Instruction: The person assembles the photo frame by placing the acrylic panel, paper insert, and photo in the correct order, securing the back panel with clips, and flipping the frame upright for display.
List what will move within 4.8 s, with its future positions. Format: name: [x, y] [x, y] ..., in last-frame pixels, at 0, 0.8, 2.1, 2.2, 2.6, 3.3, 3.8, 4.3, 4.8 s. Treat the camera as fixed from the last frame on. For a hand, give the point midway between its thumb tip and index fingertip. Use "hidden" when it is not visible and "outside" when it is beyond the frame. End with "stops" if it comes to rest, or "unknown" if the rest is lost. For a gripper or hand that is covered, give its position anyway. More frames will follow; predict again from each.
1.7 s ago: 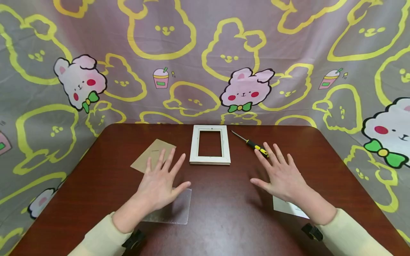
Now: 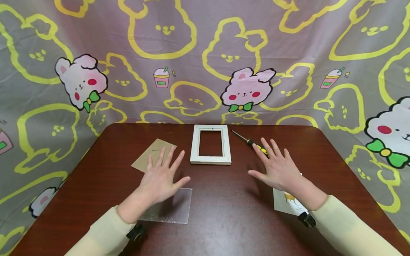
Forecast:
right hand: [252, 159] [247, 153] [229, 141] [227, 140] [224, 140] [224, 141] [224, 152] [226, 148] [226, 148]

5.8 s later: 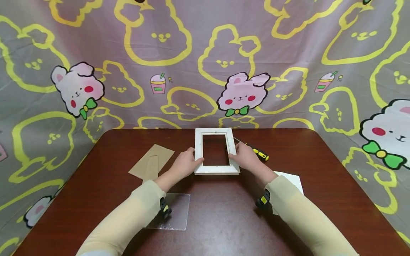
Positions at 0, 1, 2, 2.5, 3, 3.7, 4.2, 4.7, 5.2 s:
white rectangular photo frame: [215, 150] [225, 174] [226, 184] stops
left hand: [199, 155] [205, 183] [207, 194] [206, 194] [205, 194] [183, 199] [165, 206] [167, 205] [168, 203]
right hand: [233, 153] [244, 174] [243, 186] stops

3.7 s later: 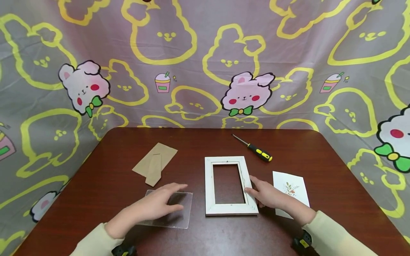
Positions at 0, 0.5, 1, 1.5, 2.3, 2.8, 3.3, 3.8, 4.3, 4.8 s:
clear acrylic panel: [166, 209] [166, 209] [166, 209] [165, 208] [163, 208] [161, 205] [162, 197] [170, 173] [177, 165] [193, 156]
left hand: [185, 197] [168, 204] [169, 203] [170, 201] [167, 201] [165, 191] [162, 184] [159, 165] [165, 152] [178, 146]

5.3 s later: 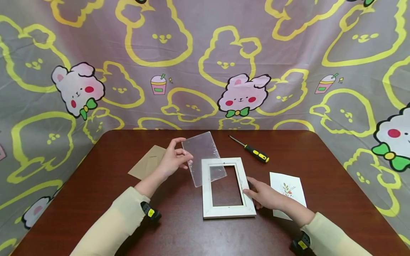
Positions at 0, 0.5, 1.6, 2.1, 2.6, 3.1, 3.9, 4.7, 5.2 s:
clear acrylic panel: [204, 158] [214, 159] [222, 169] [224, 175] [225, 180] [225, 182] stops
left hand: [188, 148] [200, 149] [210, 157] [212, 161] [213, 165] [213, 167] [213, 170] stops

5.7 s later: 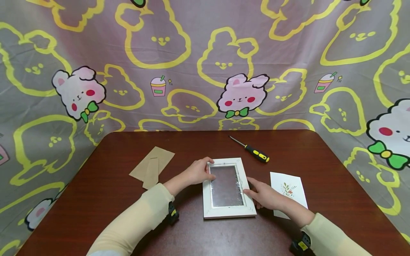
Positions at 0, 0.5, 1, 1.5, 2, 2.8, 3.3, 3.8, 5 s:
left hand: [214, 171] [215, 171] [215, 171] [215, 173] [215, 173] [205, 162] [208, 166] stops
right hand: [243, 185] [243, 185] [244, 185] [244, 185] [244, 185] [244, 185] [243, 185] [243, 185] [290, 182]

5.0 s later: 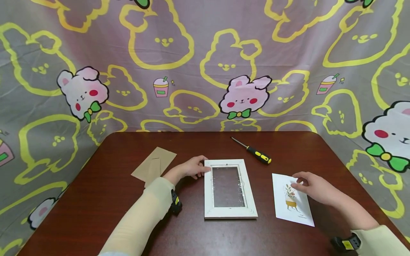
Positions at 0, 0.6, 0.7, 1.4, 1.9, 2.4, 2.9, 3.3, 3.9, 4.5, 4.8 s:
white floral picture card: [291, 198] [291, 198] [291, 198] [291, 197] [290, 196] [291, 197] [291, 197] [289, 196] [287, 192] [287, 189] [289, 187]
right hand: [292, 184] [300, 184] [300, 184] [297, 183] [296, 184] [300, 182] [302, 189] [300, 192] [300, 190] [294, 180] [290, 174]

